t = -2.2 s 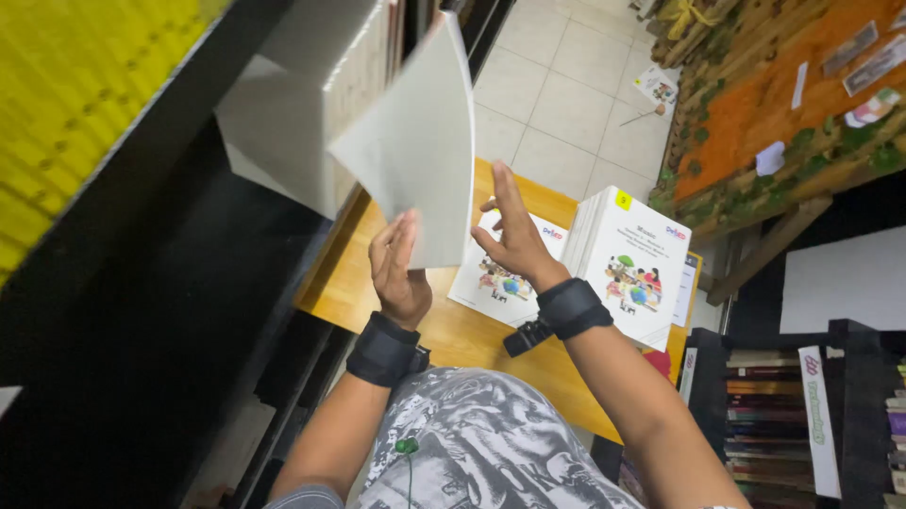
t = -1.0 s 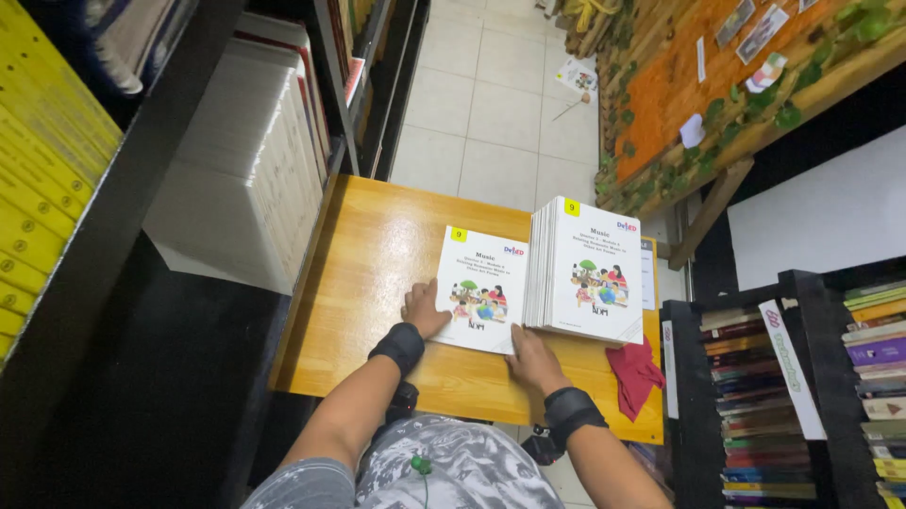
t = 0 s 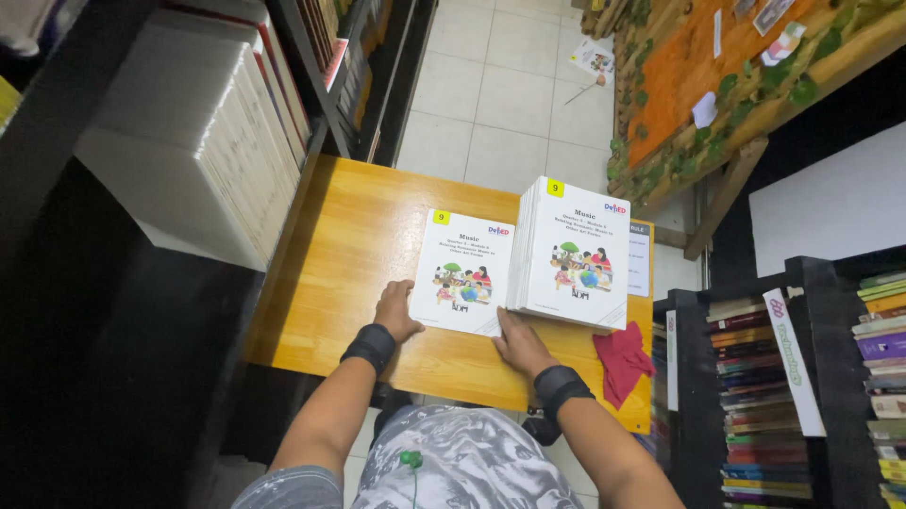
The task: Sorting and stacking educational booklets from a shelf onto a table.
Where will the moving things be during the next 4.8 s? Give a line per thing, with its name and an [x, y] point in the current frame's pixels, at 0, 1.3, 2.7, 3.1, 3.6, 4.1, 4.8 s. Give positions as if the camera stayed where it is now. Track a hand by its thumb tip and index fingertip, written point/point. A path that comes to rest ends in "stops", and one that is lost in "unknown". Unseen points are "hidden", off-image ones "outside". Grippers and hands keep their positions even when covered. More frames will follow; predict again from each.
white Health 10 booklet: [156, 141] [156, 141] [156, 141] [176, 232] [250, 233] [452, 190] [510, 261]
left hand: [423, 330]/[414, 287] [419, 328]/[409, 296] [288, 244]/[215, 241] [283, 250]/[227, 235] [308, 290]/[282, 247] [403, 277]/[404, 258] [442, 290]/[432, 267]
right hand: [494, 340]/[500, 306] [494, 343]/[493, 309] [336, 277]/[322, 239] [255, 255]/[238, 209] [327, 256]/[319, 234] [463, 271]/[490, 206] [519, 347]/[524, 289]

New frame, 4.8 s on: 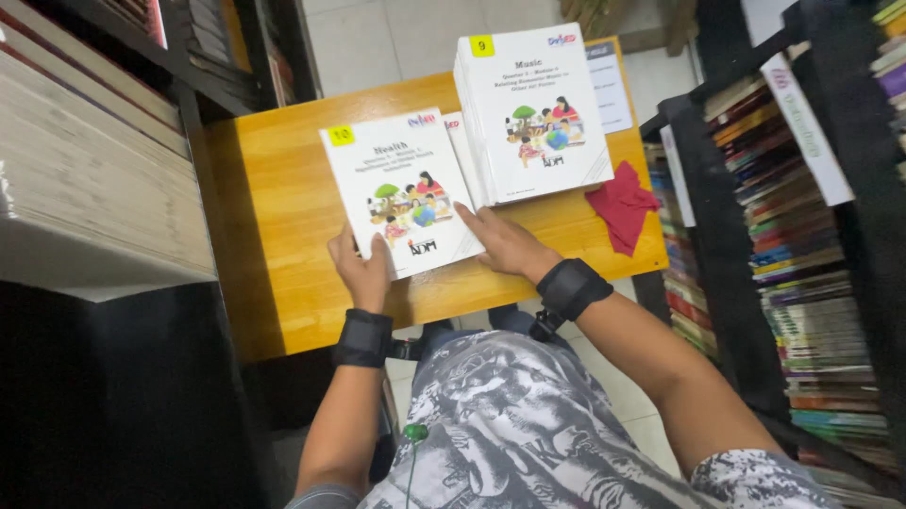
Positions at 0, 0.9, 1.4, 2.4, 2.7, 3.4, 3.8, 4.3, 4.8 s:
white Health 10 booklet: [403, 195] [427, 161] [429, 167] [411, 179] [404, 187] [375, 219] [361, 238] [330, 302] [330, 302]
left hand: [374, 237]/[352, 218] [409, 259]/[371, 229] [404, 259]/[376, 231] [392, 258]/[365, 235] [392, 260]/[365, 234] [391, 263]/[367, 237] [386, 259]/[367, 242] [384, 252]/[360, 234] [229, 280]/[186, 283]
right hand: [479, 260]/[458, 200] [478, 241]/[466, 194] [479, 242]/[466, 191] [473, 242]/[460, 196] [473, 242]/[459, 197] [473, 246]/[458, 203] [473, 247]/[459, 206] [478, 256]/[468, 208] [446, 248]/[433, 227]

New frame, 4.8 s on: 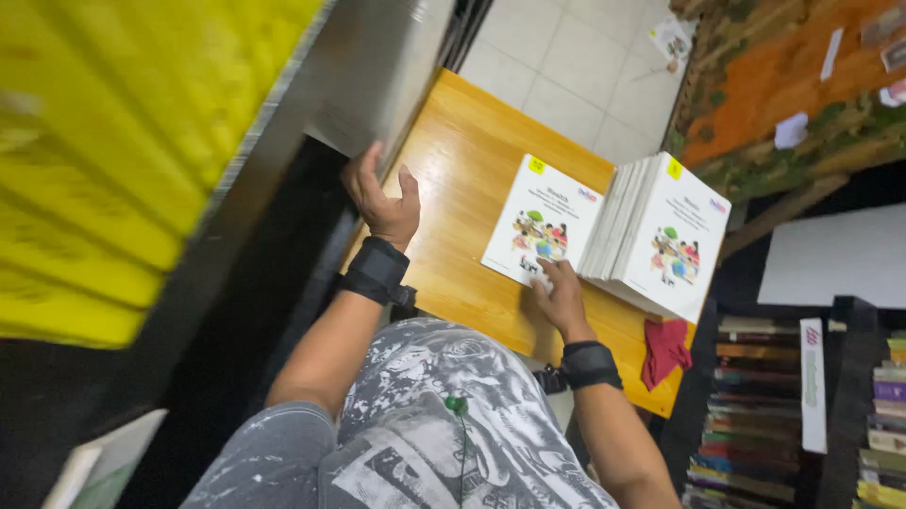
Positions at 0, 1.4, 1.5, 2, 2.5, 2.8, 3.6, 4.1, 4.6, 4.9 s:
white Health 10 booklet: [361, 85] [507, 203] [534, 140] [585, 74] [590, 88] [589, 93] [633, 164] [591, 221] [595, 233] [609, 234]
left hand: [407, 168]/[385, 143] [452, 214]/[441, 204] [453, 205]/[444, 188] [471, 194]/[459, 131] [488, 212]/[471, 129] [490, 223]/[472, 136] [513, 246]/[521, 164] [507, 277]/[523, 223] [496, 278]/[501, 229] [494, 272]/[499, 229]
right hand: [536, 280]/[539, 258] [532, 182]/[555, 137] [546, 178]/[598, 123] [597, 207]/[638, 166] [602, 211]/[642, 171] [601, 218]/[640, 176] [605, 264]/[645, 233] [557, 314]/[586, 272] [560, 309]/[582, 272] [565, 308]/[580, 270]

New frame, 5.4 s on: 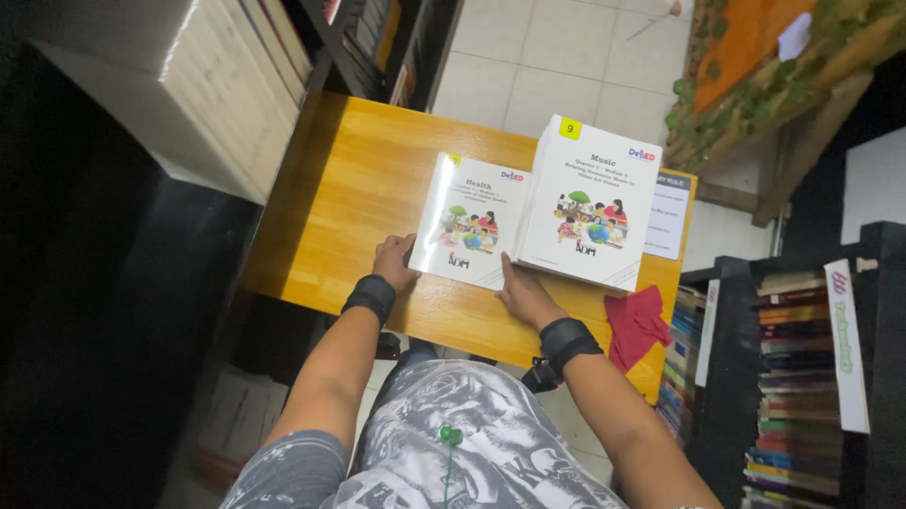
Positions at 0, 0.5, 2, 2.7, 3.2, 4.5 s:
white Health 10 booklet: [470, 221] [460, 223] [319, 275] stops
white Health 10 booklet: [127, 85] [127, 85] [187, 129] [355, 157] [429, 181] [384, 143]
left hand: [418, 276]/[414, 234] [417, 273]/[411, 234] [290, 177]/[266, 167] [405, 263]/[410, 243] [384, 243]/[390, 219] [352, 209]/[362, 175]
right hand: [499, 294]/[507, 252] [497, 291]/[506, 247] [274, 213]/[260, 148] [445, 230]/[460, 183] [494, 254]/[538, 200] [498, 240]/[536, 193]

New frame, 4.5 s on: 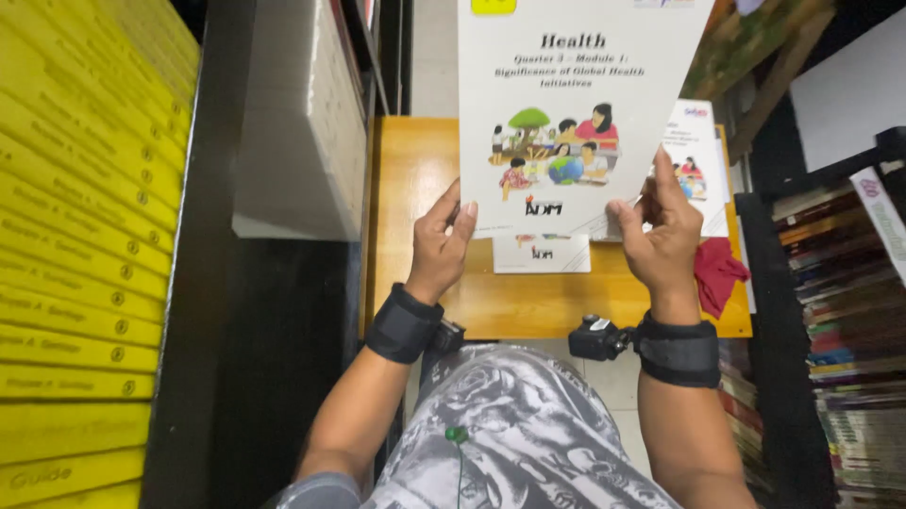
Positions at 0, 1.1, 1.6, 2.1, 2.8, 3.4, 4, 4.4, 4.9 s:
white Health 10 booklet: [566, 113] [520, 227] [527, 211] [525, 211] [517, 201] stops
white Health 10 booklet: [280, 134] [280, 134] [280, 134] [280, 134] [280, 134] [245, 170] [280, 147] [411, 139] [608, 126]
left hand: [473, 205]/[469, 170] [481, 294]/[473, 250] [484, 290]/[475, 249] [486, 294]/[479, 250] [379, 219]/[342, 198] [355, 205]/[290, 198] [382, 223]/[334, 197] [431, 235]/[407, 210] [472, 227]/[440, 215]
right hand: [617, 199]/[658, 142] [551, 299]/[575, 239] [560, 281]/[581, 242] [560, 280]/[577, 255] [436, 212]/[432, 176] [355, 215]/[323, 154] [413, 216]/[403, 198] [472, 209]/[486, 117] [586, 194]/[607, 133]

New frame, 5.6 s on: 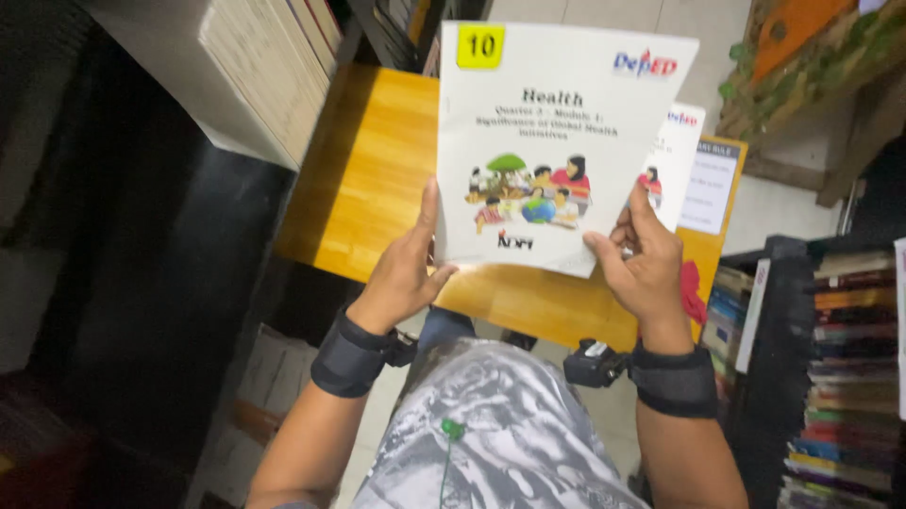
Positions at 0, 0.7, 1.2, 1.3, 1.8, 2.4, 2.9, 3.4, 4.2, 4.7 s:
white Health 10 booklet: [545, 148] [494, 153] [443, 187] [451, 193] [477, 215] [498, 200] [512, 202] [513, 204] [501, 204] [501, 204]
left hand: [455, 275]/[427, 182] [426, 262]/[402, 185] [410, 263]/[411, 197] [413, 262]/[416, 201] [431, 268]/[447, 229] [448, 269]/[455, 212] [453, 260]/[454, 218] [456, 259]/[458, 221] [417, 225]/[392, 182] [336, 175]/[259, 162]
right hand: [591, 238]/[633, 178] [536, 276]/[596, 178] [500, 287]/[529, 217] [502, 290]/[533, 227] [515, 312]/[547, 259] [531, 288]/[551, 251] [542, 282]/[547, 260] [544, 283]/[553, 263] [550, 298]/[562, 254] [429, 244]/[418, 215]

